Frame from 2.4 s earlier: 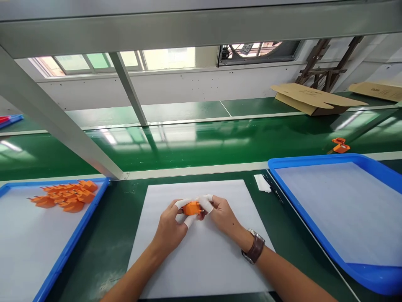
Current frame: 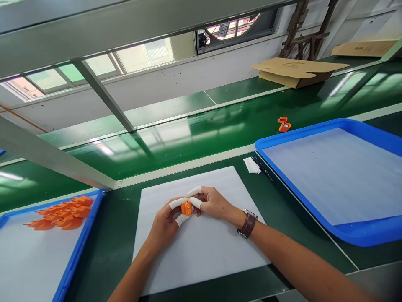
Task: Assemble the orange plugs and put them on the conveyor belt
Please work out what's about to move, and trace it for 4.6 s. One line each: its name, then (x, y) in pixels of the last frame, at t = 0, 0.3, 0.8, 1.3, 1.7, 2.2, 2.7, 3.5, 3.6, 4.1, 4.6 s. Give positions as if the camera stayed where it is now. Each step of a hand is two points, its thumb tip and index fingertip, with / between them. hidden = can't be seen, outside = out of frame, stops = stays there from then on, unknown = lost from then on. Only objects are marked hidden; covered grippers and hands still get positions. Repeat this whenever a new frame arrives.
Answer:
orange plug: (187, 208) (187, 209) (186, 208) (187, 210) (187, 207) (186, 208) (91, 205) hidden hidden hidden hidden
orange plug: (284, 125) (284, 125) (284, 125) (284, 125) (284, 125) (284, 125) (284, 125) (284, 125) (284, 125) (237, 136) hidden
left hand: (188, 214)/(188, 200) (188, 215)/(190, 202) (188, 216)/(188, 201) (187, 215)/(189, 201) (189, 217)/(187, 200) (188, 216)/(187, 201) (97, 209)/(85, 199) (96, 200)/(92, 192) (143, 188)/(142, 180) (219, 148)/(211, 146) (201, 191)/(201, 175)
right hand: (191, 202)/(187, 200) (193, 204)/(186, 199) (193, 203)/(186, 196) (192, 203)/(186, 195) (196, 208)/(184, 195) (196, 194)/(189, 193) (195, 204)/(185, 203) (196, 205)/(185, 205) (196, 205)/(186, 205) (196, 202)/(190, 201) (202, 176)/(197, 182)

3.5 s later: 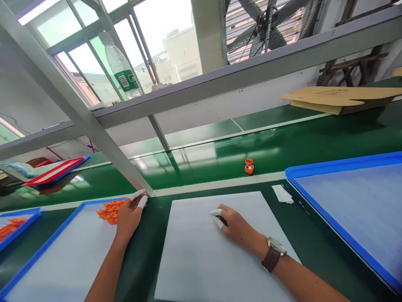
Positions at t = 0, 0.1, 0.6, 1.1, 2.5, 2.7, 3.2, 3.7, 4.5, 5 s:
orange plug: (249, 167) (249, 167) (253, 162) (273, 195) (191, 210) (195, 211) (202, 210) (202, 208) (196, 215) (92, 226)
left hand: (146, 198)/(144, 192) (179, 195)/(177, 189) (246, 171)/(238, 168) (227, 205)/(227, 191) (206, 217)/(207, 210) (208, 222)/(209, 207) (212, 222)/(210, 209) (209, 220)/(215, 212) (207, 223)/(205, 209) (107, 222)/(99, 222)
right hand: (221, 220)/(211, 218) (222, 220)/(212, 218) (221, 218)/(216, 217) (229, 193)/(223, 199) (213, 220)/(208, 211) (216, 215)/(211, 207) (216, 218)/(210, 213) (216, 219)/(211, 215) (215, 215)/(213, 218) (214, 219)/(210, 221)

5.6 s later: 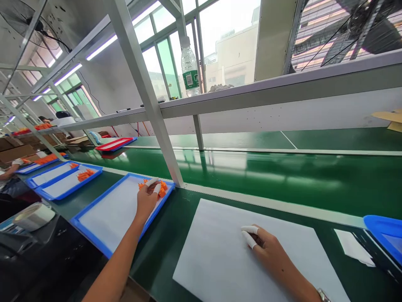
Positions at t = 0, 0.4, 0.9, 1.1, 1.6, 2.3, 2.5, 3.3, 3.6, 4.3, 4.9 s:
orange plug: outside outside outside outside outside outside outside outside outside outside (393, 197)
left hand: (160, 187)/(158, 180) (250, 218)/(255, 217) (242, 203)/(245, 205) (239, 202)/(241, 199) (239, 207)/(242, 207) (247, 216)/(246, 216) (251, 223)/(246, 216) (255, 225)/(241, 215) (252, 213)/(246, 217) (272, 192)/(266, 187) (322, 192)/(319, 184)
right hand: (246, 235)/(240, 231) (244, 235)/(240, 234) (243, 228)/(240, 230) (246, 210)/(245, 219) (248, 199)/(241, 201) (244, 202)/(239, 205) (244, 203)/(239, 204) (247, 206)/(240, 206) (247, 206)/(240, 210) (251, 219)/(249, 220) (258, 225)/(258, 224)

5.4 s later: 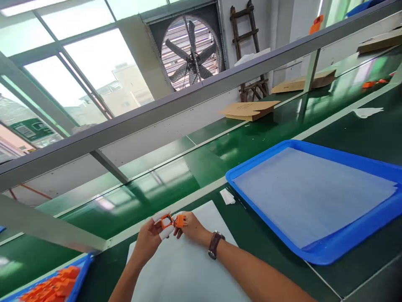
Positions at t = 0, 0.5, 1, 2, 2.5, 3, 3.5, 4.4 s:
orange plug: (173, 221) (133, 250) (123, 256) (130, 249) (132, 251) (136, 252) (134, 244) (139, 244)
left hand: (172, 229)/(170, 213) (157, 251)/(161, 243) (158, 253)/(160, 244) (159, 253)/(160, 240) (163, 256)/(162, 243) (163, 257)/(165, 246) (162, 252)/(161, 239) (166, 253)/(164, 239)
right hand: (172, 221)/(173, 227) (169, 238)/(165, 232) (163, 244)/(163, 237) (163, 249)/(164, 238) (167, 247)/(161, 244) (167, 250)/(162, 249) (167, 232)/(166, 238) (168, 240)/(166, 236)

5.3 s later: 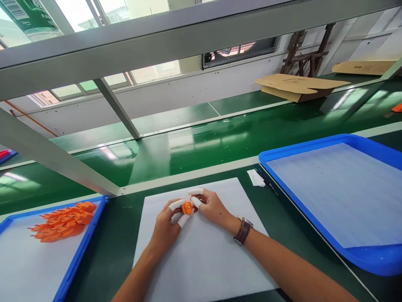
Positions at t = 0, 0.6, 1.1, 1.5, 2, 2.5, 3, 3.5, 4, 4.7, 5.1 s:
orange plug: (187, 208) (108, 207) (0, 273) (23, 248) hidden hidden hidden hidden hidden hidden hidden
left hand: (187, 214)/(187, 201) (110, 214)/(98, 203) (18, 264)/(7, 269) (16, 240)/(24, 240) outside (175, 193)/(176, 186) (188, 193)/(188, 191) (196, 207)/(201, 205) (200, 211)/(204, 211) (201, 214)/(201, 217) unknown
right hand: (192, 199)/(187, 195) (188, 210)/(185, 203) (188, 211)/(184, 205) (188, 212)/(184, 206) (188, 213)/(184, 206) (190, 201)/(188, 200) (195, 188)/(190, 190) (188, 195)/(183, 198) (187, 201)/(183, 197) (188, 204)/(184, 201) (188, 206)/(183, 201)

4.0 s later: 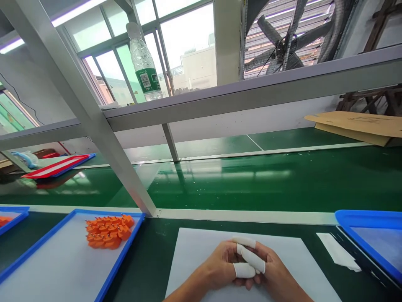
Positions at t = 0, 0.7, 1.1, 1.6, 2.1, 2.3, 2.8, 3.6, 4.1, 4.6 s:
left hand: (258, 275)/(262, 277) (261, 281)/(257, 285) unknown
right hand: (240, 252)/(228, 241) (241, 256)/(232, 249) (239, 259)/(229, 248) (242, 263)/(229, 253) (238, 257)/(227, 250) (240, 259)/(227, 249) (239, 259)/(227, 248) (241, 249)/(231, 254) (242, 247)/(234, 258) (242, 247)/(233, 254)

